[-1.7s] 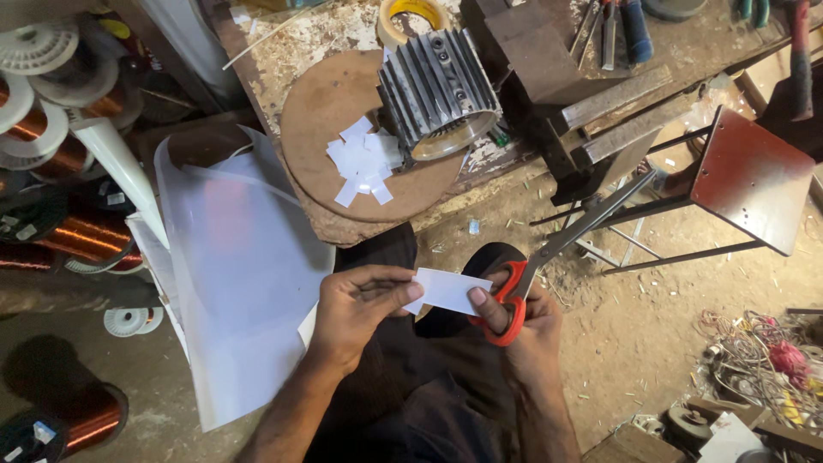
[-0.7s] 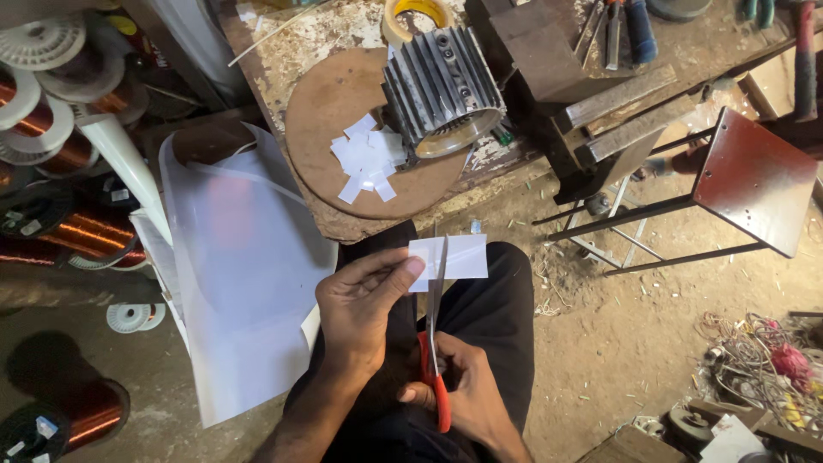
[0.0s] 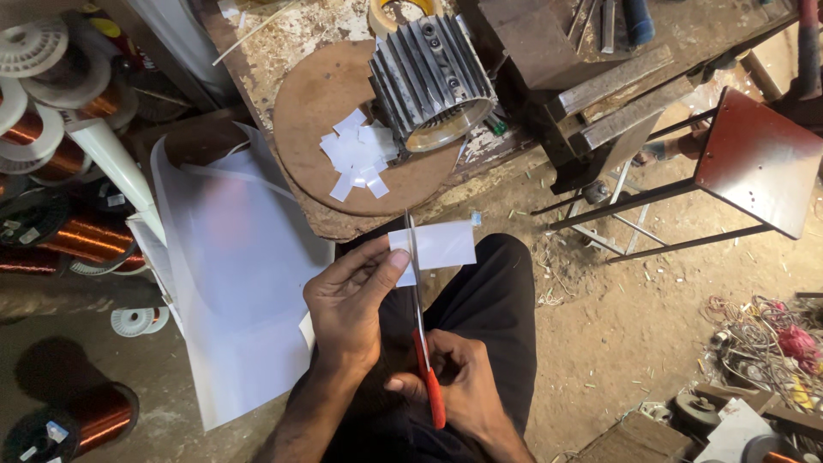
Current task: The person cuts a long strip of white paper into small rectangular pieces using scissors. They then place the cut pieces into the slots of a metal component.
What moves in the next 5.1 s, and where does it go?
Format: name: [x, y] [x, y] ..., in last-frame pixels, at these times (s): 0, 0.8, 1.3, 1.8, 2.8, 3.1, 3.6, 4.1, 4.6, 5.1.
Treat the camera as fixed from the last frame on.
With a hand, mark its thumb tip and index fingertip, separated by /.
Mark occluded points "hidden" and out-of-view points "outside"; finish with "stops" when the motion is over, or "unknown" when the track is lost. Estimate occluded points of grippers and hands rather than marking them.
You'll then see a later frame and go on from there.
red-handled scissors: [419, 324] [412, 335] [490, 269] [505, 279] [521, 271] [509, 265] [515, 295] [413, 341] [407, 332] [409, 328]
white paper strip: [435, 246] [425, 271] [419, 290] [432, 302] [448, 299] [440, 300] [426, 281] [411, 261] [408, 257] [406, 248]
small white paper template piece: [404, 273] [385, 269] [390, 302] [390, 302] [390, 302] [411, 314] [404, 299] [390, 284] [387, 280] [387, 276]
left hand: [396, 264]/[386, 241] [387, 260]/[380, 258] [391, 287]/[386, 285] [345, 165]/[340, 146] [386, 294]/[388, 274] [410, 300]/[409, 287] [400, 288]/[393, 273] [383, 272]/[374, 246] [380, 270]/[369, 243] [380, 266]/[367, 241]
right hand: [391, 386]/[418, 372] [388, 396]/[412, 385] [430, 315]/[447, 294] [447, 307]/[459, 304] [463, 303]/[475, 294] [453, 301]/[462, 293] [473, 355]/[471, 310] [386, 419]/[405, 379] [375, 406]/[402, 372] [379, 394]/[412, 381]

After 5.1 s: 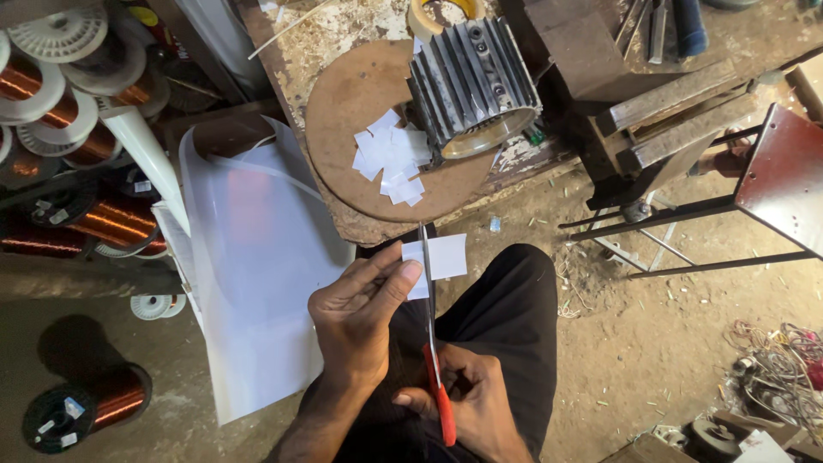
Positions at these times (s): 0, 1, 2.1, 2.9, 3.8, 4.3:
red-handled scissors: [432, 337] [506, 295] [508, 297] [521, 278] [457, 353] [445, 344]
white paper strip: [437, 257] [439, 308] [446, 313] [458, 304] [454, 272] [448, 268]
small white paper template piece: [417, 284] [419, 317] hidden [442, 319] [441, 288] [435, 289]
left hand: [410, 275]/[398, 247] [417, 305]/[411, 305] [372, 155]/[365, 151] [437, 308]/[438, 291] [433, 282]/[426, 257] [429, 279]/[422, 251]
right hand: [400, 403]/[433, 391] [447, 327]/[458, 314] [457, 324]/[465, 320] [469, 312]/[476, 306] [435, 427]/[438, 379] [414, 412]/[436, 380]

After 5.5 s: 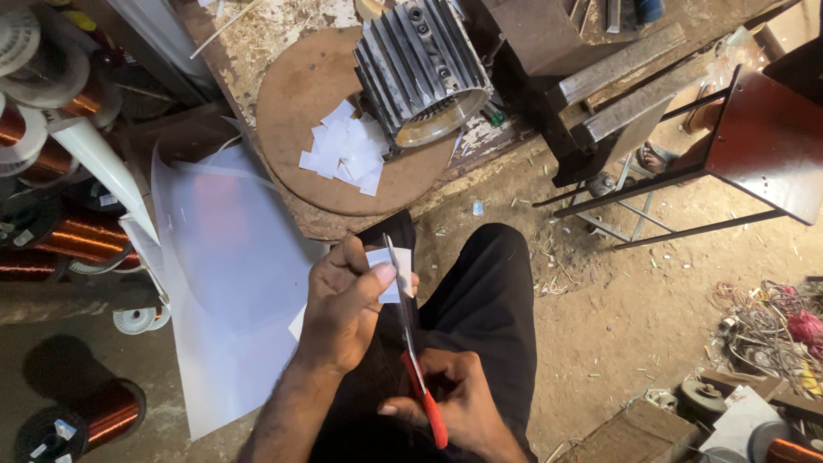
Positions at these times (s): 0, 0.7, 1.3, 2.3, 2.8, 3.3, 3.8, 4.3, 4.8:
red-handled scissors: [410, 342] [448, 390] [448, 390] [448, 390] [443, 390] [474, 345] [442, 338] [439, 334] [449, 334]
white paper strip: [403, 271] [434, 319] [453, 310] [437, 287] [431, 275] [430, 264] [429, 261] [423, 260] [419, 257]
small white paper template piece: [383, 278] [362, 220] [346, 175] [432, 304] [426, 291] [424, 280] [423, 277] [417, 277] [414, 275]
left hand: [386, 270]/[372, 272] [428, 322]/[418, 321] [350, 161]/[342, 145] [427, 291]/[423, 276] [424, 277]/[418, 260] [422, 269]/[412, 246] [422, 267]/[413, 242] [416, 266]/[406, 242] [410, 263]/[403, 240]
right hand: [385, 412]/[418, 397] [473, 368]/[471, 334] [458, 313]/[465, 293] [465, 309]/[461, 294] [473, 413]/[469, 392] [450, 418]/[451, 374] [411, 414]/[424, 370] [408, 397]/[433, 381] [422, 391]/[438, 381]

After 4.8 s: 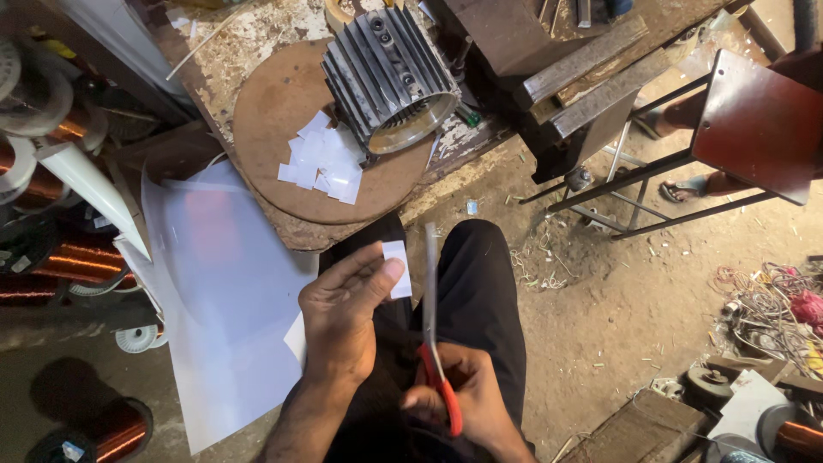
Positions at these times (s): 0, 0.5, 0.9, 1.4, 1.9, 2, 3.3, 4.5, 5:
red-handled scissors: [431, 341] [441, 400] [423, 402] stops
finned metal motor housing: [391, 80] [391, 80] [391, 80] [391, 80] [385, 66] [379, 48] [240, 244] [275, 179] [301, 177]
small white paper template piece: [399, 283] [330, 183] [368, 272] [472, 157] [458, 142] stops
pile of white paper pieces: [324, 158] [324, 158] [324, 158] [324, 158] [324, 158] [324, 158] [341, 87] [373, 111] [373, 111]
small folded white paper piece: hidden hidden hidden hidden hidden hidden [303, 136] [377, 221] [390, 212]
left hand: [388, 272]/[381, 250] [325, 179]/[320, 169] [352, 255]/[358, 240] [317, 63]/[296, 19] [386, 3]/outside outside [174, 184]/[162, 190] [279, 81]/[253, 112] [337, 124]/[307, 101]
right hand: [406, 399]/[424, 389] [464, 412]/[462, 389] [385, 292]/[392, 252] [477, 156]/[484, 142] [444, 160]/[470, 138] [435, 172]/[452, 149] [334, 135]/[303, 106] [399, 227]/[386, 212] [405, 218]/[401, 200]

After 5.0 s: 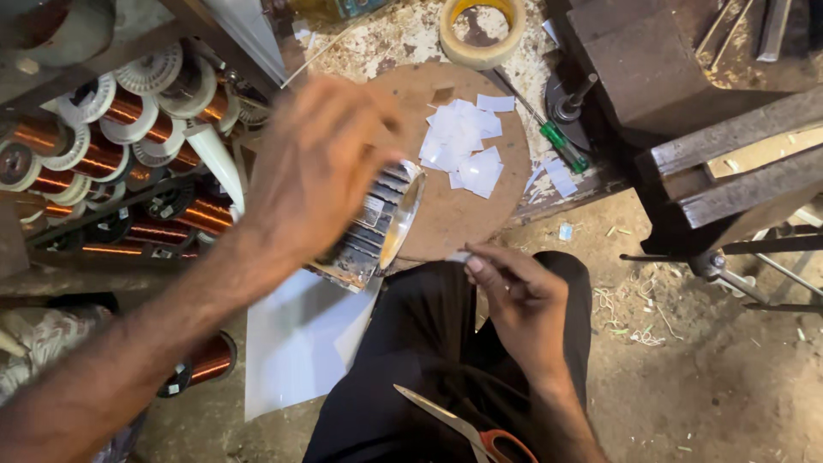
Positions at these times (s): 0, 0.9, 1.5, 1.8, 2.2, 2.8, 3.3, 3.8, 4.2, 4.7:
finned metal motor housing: [358, 221] [358, 221] [324, 266] [324, 265] [332, 259] [342, 253] [327, 249] stops
small folded white paper piece: [459, 257] [443, 230] [388, 256] [383, 267] [409, 279] [407, 270] [370, 262] [379, 263] hidden hidden
left hand: [411, 163]/[382, 134] [386, 168]/[377, 146] [293, 230]/[289, 218] [296, 234]/[290, 238] [312, 204]/[309, 208] [335, 238]/[317, 189] [321, 241]/[305, 201] [319, 244]/[314, 222] stops
right hand: [475, 265]/[475, 244] [447, 249]/[454, 217] [397, 273]/[397, 252] [389, 282]/[392, 261] [414, 295]/[420, 272] [412, 290]/[419, 268] [373, 274]/[377, 260] [371, 275]/[381, 250] [375, 273]/[389, 242] [379, 270]/[382, 260]

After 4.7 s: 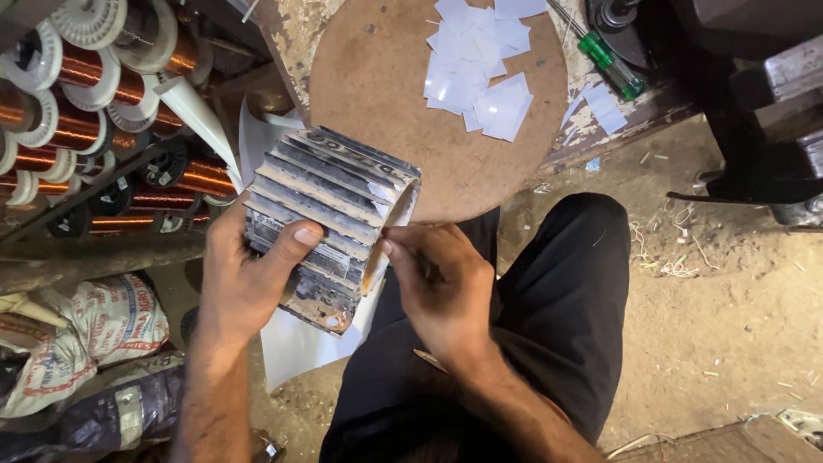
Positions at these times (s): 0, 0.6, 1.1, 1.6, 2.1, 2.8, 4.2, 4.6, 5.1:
small folded white paper piece: hidden hidden hidden hidden [400, 197] [383, 229] hidden [399, 234] [391, 230]
left hand: [315, 227]/[310, 201] [314, 225]/[314, 212] [324, 229]/[316, 207] [339, 195]/[308, 130] [374, 219]/[351, 173] [345, 233]/[334, 191] [332, 229]/[317, 168] [326, 228]/[321, 191] [325, 225]/[320, 195]
right hand: [389, 245]/[393, 233] [397, 247]/[398, 231] [413, 288]/[376, 260] [510, 119]/[512, 79] [455, 205]/[455, 171] [411, 252]/[406, 219] [409, 248]/[396, 229] [413, 243]/[413, 227] [403, 236]/[400, 222]

